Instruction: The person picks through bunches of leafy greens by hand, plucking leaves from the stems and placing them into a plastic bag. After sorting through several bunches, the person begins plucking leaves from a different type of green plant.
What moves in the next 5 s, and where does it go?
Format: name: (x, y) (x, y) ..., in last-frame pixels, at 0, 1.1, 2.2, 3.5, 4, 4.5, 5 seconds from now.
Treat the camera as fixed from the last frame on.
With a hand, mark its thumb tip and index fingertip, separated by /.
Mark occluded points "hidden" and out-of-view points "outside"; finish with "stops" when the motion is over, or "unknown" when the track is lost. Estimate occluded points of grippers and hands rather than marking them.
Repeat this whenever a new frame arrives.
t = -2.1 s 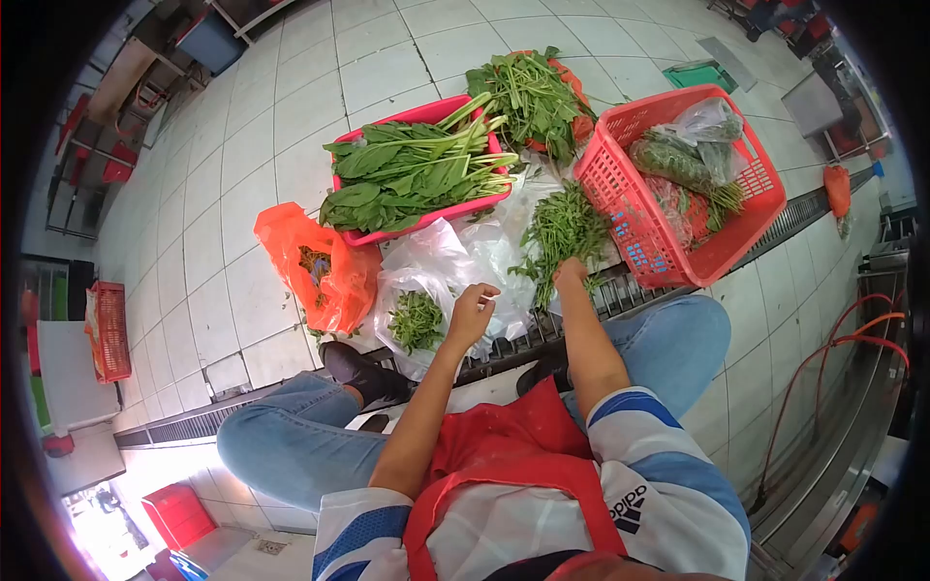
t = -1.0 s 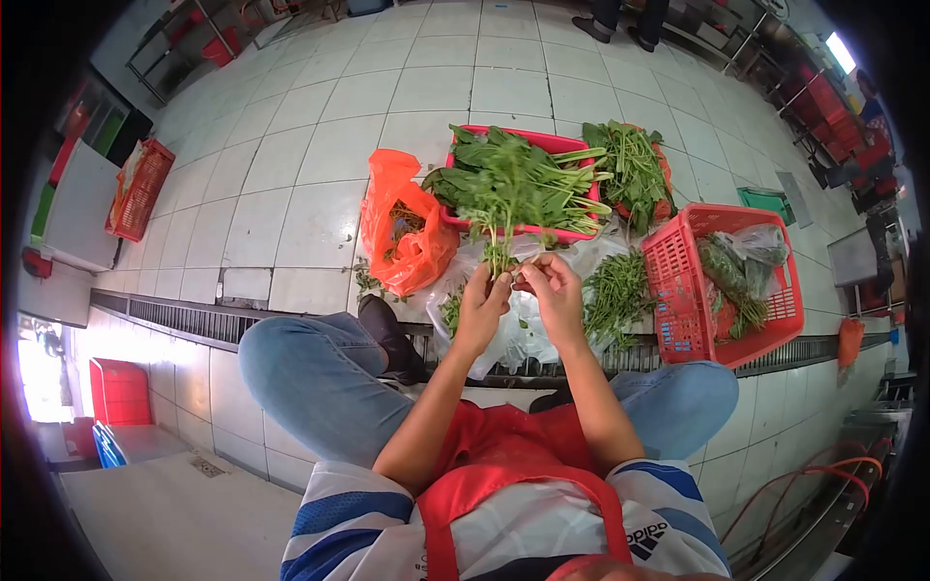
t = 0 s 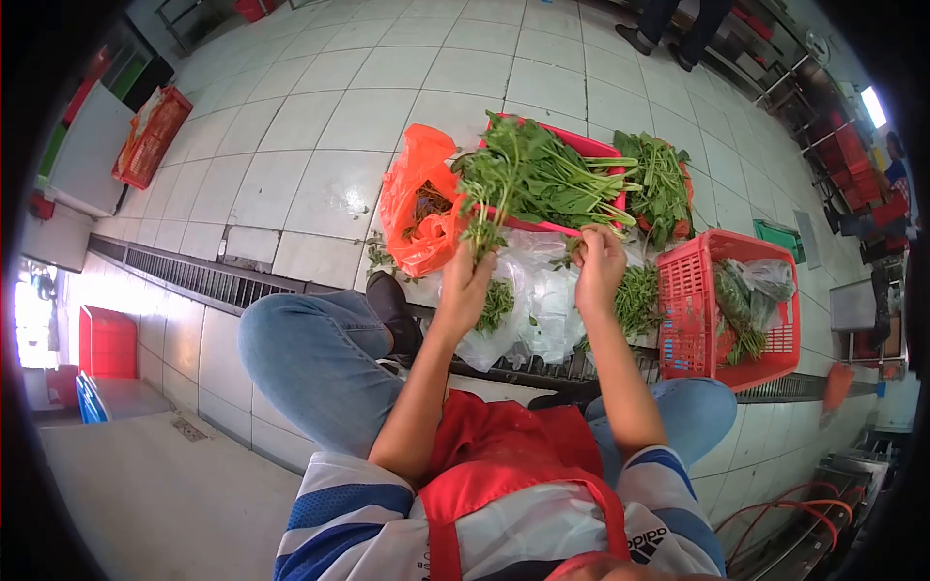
left hand: (490, 254)/(491, 248) (513, 261)/(504, 248) (516, 267)/(501, 249) (495, 251)/(496, 237) (508, 255)/(504, 247) (514, 259)/(508, 250) (496, 260)/(495, 243)
right hand: (575, 239)/(572, 240) (564, 248)/(566, 234) (558, 268)/(557, 259) (529, 245)/(533, 239) (565, 250)/(566, 243) (555, 250)/(560, 242) (553, 238)/(561, 227)

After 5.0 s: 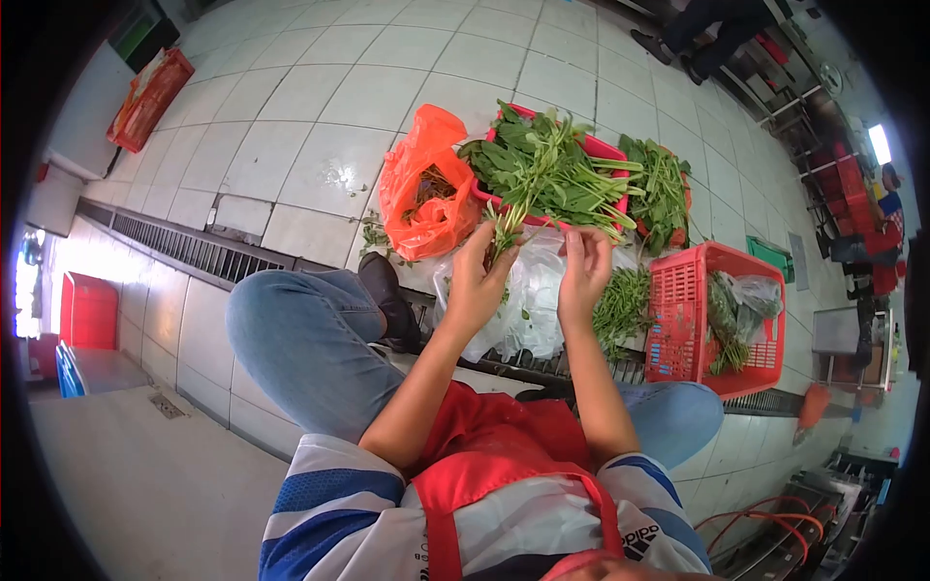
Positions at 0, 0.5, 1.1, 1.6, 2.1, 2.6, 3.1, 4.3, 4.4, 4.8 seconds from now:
bunch of thin leafy herb stems: (529, 186) (533, 195) (475, 173) (506, 180) (529, 208) (541, 233) (479, 176) (527, 221) (528, 222) (541, 206)
left hand: (511, 251)/(512, 234) (520, 249)/(521, 235) (463, 216)/(458, 208) (489, 233)/(486, 223) (506, 248)/(495, 245) (512, 270)/(505, 260) (471, 229)/(464, 212) (508, 254)/(503, 236) (500, 255)/(496, 237) (499, 248)/(495, 233)
right hand: (570, 235)/(578, 225) (542, 240)/(558, 232) (614, 222)/(622, 216) (522, 223)/(519, 211) (603, 221)/(595, 216) (532, 259)/(530, 253) (499, 260)/(499, 265) (525, 232)/(530, 221) (522, 230)/(525, 221) (671, 218)/(663, 216)

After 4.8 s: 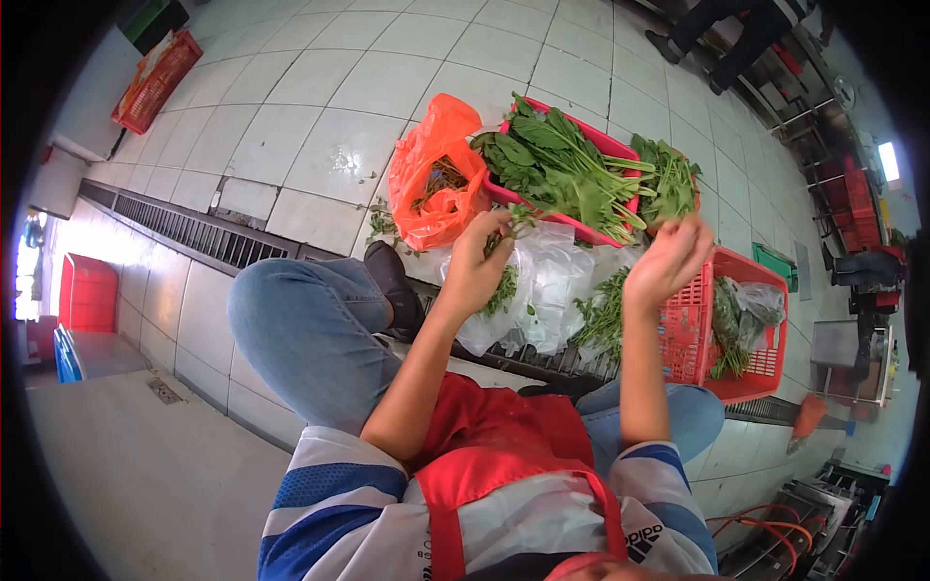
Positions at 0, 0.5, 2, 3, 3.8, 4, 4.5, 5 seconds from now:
bunch of thin leafy herb stems: (559, 203) (557, 204) (553, 219) (528, 236) (505, 235) (489, 232) (458, 220) (485, 235)
left hand: (515, 244)/(512, 229) (529, 244)/(522, 239) (523, 237)/(531, 247) (517, 240)/(525, 248) (501, 231)/(509, 234) (480, 217)/(490, 221) (451, 211)/(459, 211) (480, 218)/(488, 223)
right hand: (691, 225)/(682, 222) (568, 239)/(572, 233) (549, 239)/(552, 230) (616, 196)/(624, 168) (587, 156)/(587, 150) (533, 128)/(534, 126) (522, 145)/(516, 135) (500, 205)/(494, 197)

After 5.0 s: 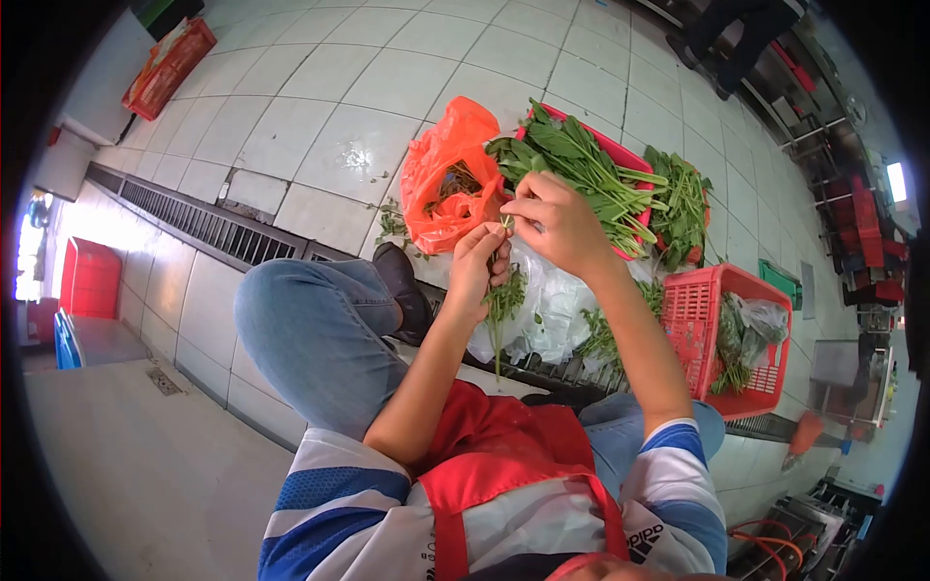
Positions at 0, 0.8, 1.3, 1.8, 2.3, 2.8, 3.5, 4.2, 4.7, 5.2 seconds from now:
bunch of thin leafy herb stems: (504, 247) (471, 264) (467, 157) (480, 172) hidden hidden hidden hidden hidden hidden
small leafy herb sprig: hidden hidden hidden hidden hidden (658, 296) (579, 253) (495, 187) (464, 168) hidden
left hand: (499, 229)/(507, 235) (456, 220)/(464, 223) (459, 148)/(457, 150) (477, 165)/(477, 150) (582, 292)/(588, 288) (618, 302)/(623, 295) (568, 259)/(566, 261) (500, 203)/(506, 217) (465, 180)/(458, 166) (486, 184)/(482, 180)
right hand: (522, 218)/(516, 209) (532, 282)/(528, 276) (539, 330)/(535, 314) (618, 339)/(618, 343) (627, 336)/(623, 336) (655, 307)/(651, 300) (611, 255)/(610, 241) (552, 270)/(548, 266) (621, 327)/(621, 327) (610, 335)/(611, 343)

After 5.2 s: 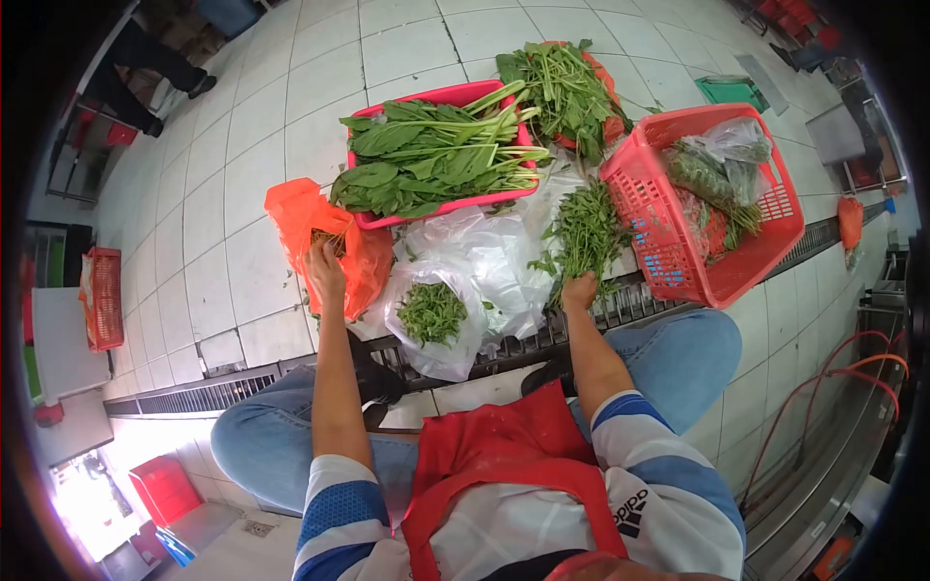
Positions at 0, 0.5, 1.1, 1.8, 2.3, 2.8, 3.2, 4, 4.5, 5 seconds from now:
bunch of thin leafy herb stems: hidden hidden hidden hidden (585, 228) (597, 236) (597, 150) (304, 228) (346, 235) (323, 239)
left hand: (332, 246)/(330, 243) (561, 480)/(575, 474) (576, 506)/(602, 497) (588, 488)/(606, 472) (574, 387)/(570, 373) (547, 339)/(543, 331) (498, 295)/(497, 288) (358, 276)/(361, 249) (390, 277)/(394, 266) (381, 272)/(377, 262)
right hand: (571, 273)/(578, 279) (566, 269)/(567, 273) (596, 237)/(600, 239) (578, 272)/(583, 271) (602, 250)/(603, 258) (609, 257)/(604, 265) (572, 201)/(571, 196) (385, 290)/(379, 265) (430, 260)/(428, 253) (448, 257)/(449, 238)

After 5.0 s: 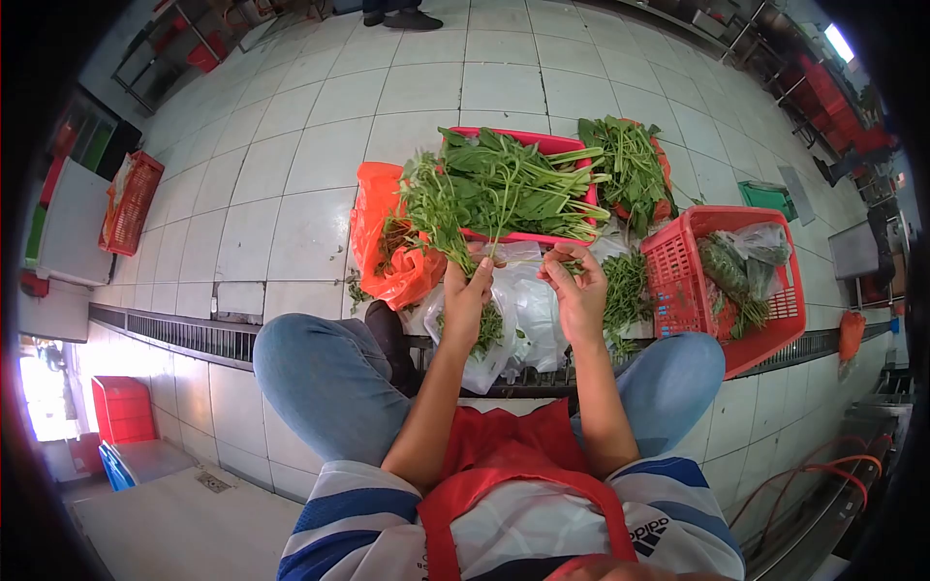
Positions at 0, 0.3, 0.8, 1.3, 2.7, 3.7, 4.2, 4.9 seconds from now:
bunch of thin leafy herb stems: (445, 215) (449, 210) (444, 216) (429, 213) (412, 225) (420, 224) (412, 219) (407, 225)
left hand: (488, 260)/(483, 251) (488, 263)/(490, 260) (491, 277)/(484, 266) (471, 278)/(457, 268) (477, 285)/(460, 274) (482, 282)/(462, 275) (470, 280)/(449, 277) (473, 286)/(448, 282)
right hand: (555, 262)/(556, 249) (539, 275)/(536, 264) (538, 273)/(533, 274) (498, 278)/(495, 266) (560, 238)/(567, 221) (534, 256)/(539, 248) (529, 262)/(530, 261) (596, 261)/(602, 251)

